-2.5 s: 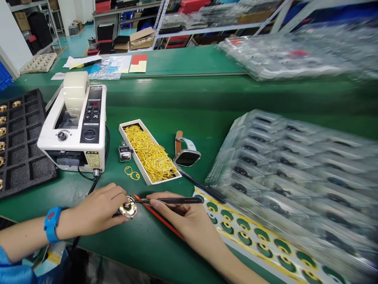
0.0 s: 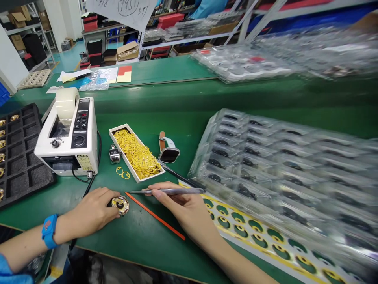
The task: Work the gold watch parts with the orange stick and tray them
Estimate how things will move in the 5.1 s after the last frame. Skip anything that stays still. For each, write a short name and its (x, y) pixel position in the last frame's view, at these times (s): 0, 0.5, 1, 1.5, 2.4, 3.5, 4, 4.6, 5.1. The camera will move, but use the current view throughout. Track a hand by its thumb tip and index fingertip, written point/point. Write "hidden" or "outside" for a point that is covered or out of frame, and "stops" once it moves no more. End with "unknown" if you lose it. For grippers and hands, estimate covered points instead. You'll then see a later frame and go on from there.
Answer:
gold watch case: (119, 205) (113, 209) (117, 189) (115, 166) (103, 121) (118, 114) (112, 113) (109, 115) (110, 116)
orange stick: (155, 215) (155, 215) (142, 207) (143, 199) (150, 149) (149, 151) (169, 136) (194, 82) outside
yellow ring-shaped sticker backing: hidden hidden hidden hidden hidden (119, 127) (122, 131) (122, 194) (122, 194)
left hand: (119, 213)/(117, 213) (111, 216)/(116, 208) (127, 194)/(121, 182) (134, 169)/(130, 158) (113, 105)/(120, 99) (118, 127)/(123, 96) (117, 116)/(114, 97) (115, 111)/(115, 95) (114, 109)/(111, 96)
right hand: (151, 188)/(147, 190) (170, 196)/(157, 191) (153, 209)/(143, 208) unknown

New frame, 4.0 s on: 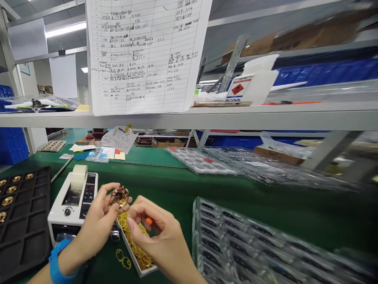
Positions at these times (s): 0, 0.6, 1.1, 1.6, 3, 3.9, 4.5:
gold watch case: (120, 197) (118, 197) (118, 197) (123, 204) (136, 211) (133, 210) (128, 211)
orange stick: (149, 222) (164, 188) (279, 233) outside (169, 216) (155, 211) (183, 247)
thin black watch disc: hidden hidden hidden hidden (136, 210) (133, 206) (129, 209)
yellow ring-shaped sticker backing: (125, 208) (124, 281) stops
left hand: (123, 201)/(121, 187) (122, 197)/(121, 184) (122, 196)/(118, 183) (129, 203)/(125, 191) (135, 221)/(139, 201) (135, 212)/(136, 210) (132, 210)/(128, 210)
right hand: (132, 215)/(135, 226) (150, 188)/(150, 196) (269, 234)/(264, 239) outside (143, 206)/(143, 220) (137, 206)/(140, 218) (148, 214)/(145, 205)

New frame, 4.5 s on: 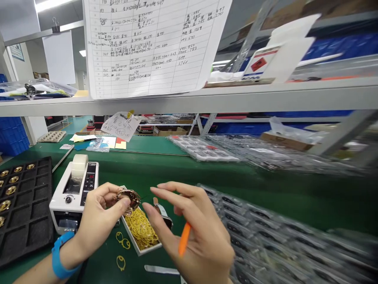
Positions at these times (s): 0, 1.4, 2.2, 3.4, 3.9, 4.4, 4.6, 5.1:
gold watch case: (128, 199) (136, 219) (139, 214) (131, 205) (133, 214) (135, 215) (135, 214) (125, 209)
orange stick: (186, 234) (173, 226) (165, 199) (166, 252) (173, 255) (174, 256) (174, 255) (194, 252)
thin black watch disc: (129, 196) (136, 218) (139, 213) hidden hidden hidden hidden (125, 209)
left hand: (133, 198)/(128, 197) (137, 220)/(136, 223) (149, 213)/(137, 204) (135, 208)/(130, 203) (131, 215)/(139, 206) (131, 215)/(143, 208) (130, 216)/(142, 207) (127, 204)/(134, 201)
right hand: (149, 202)/(147, 193) (145, 204)/(152, 223) (143, 198)/(151, 207) (145, 215)/(136, 211) (144, 216)/(138, 213) (144, 217)/(139, 213) (142, 215)/(140, 213) (156, 212)/(154, 210)

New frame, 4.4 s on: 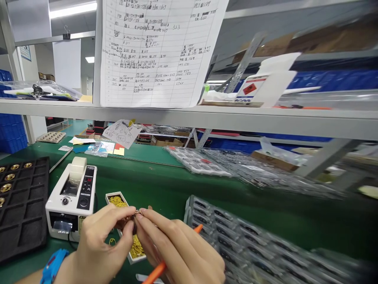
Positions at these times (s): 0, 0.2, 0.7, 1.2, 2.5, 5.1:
gold watch case: (132, 219) (132, 218) (122, 212) (128, 223) (125, 206) (120, 189)
orange stick: (168, 260) (167, 259) (187, 257) (187, 260) (173, 239) (192, 241)
thin black watch disc: hidden hidden (122, 212) (128, 222) (125, 205) hidden
left hand: (128, 219)/(140, 212) (127, 219)/(140, 212) (124, 208)/(132, 206) (132, 222)/(134, 214) (126, 207)/(122, 197) (114, 187)/(124, 171)
right hand: (141, 222)/(136, 217) (139, 219)/(137, 217) (153, 217)/(151, 215) (145, 219)/(138, 227) (143, 205)/(138, 213) (157, 221)/(138, 220)

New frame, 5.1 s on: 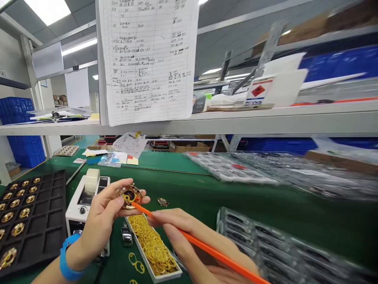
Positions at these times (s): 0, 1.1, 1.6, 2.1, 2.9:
gold watch case: (131, 196) (125, 199) (129, 203) (128, 212) (138, 214)
orange stick: (195, 241) (169, 246) (155, 244) (204, 239) (162, 234)
left hand: (124, 195)/(132, 180) (123, 196)/(130, 184) (135, 204)/(137, 190) (139, 212)/(137, 209) (140, 222)/(148, 201)
right hand: (163, 223)/(147, 222) (153, 235)/(134, 228) (144, 227)/(127, 216) (198, 227)/(163, 216) (148, 211)/(141, 210)

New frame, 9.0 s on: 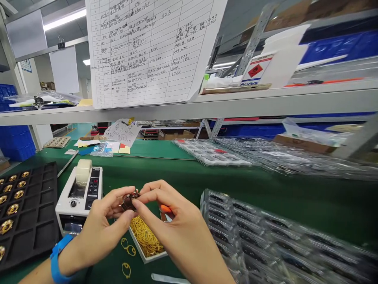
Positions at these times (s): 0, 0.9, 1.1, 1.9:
gold watch case: (129, 200) (127, 200) (119, 195) (118, 204)
orange stick: (167, 209) (156, 210) (181, 243) (155, 242)
thin black watch disc: (129, 201) (127, 198) (119, 193) hidden
left hand: (132, 211)/(138, 190) (125, 201)/(132, 200) (119, 196)/(119, 201) (125, 207)/(130, 197)
right hand: (139, 198)/(139, 211) (135, 196)/(136, 207) (141, 204)/(139, 202) (131, 208)/(123, 204)

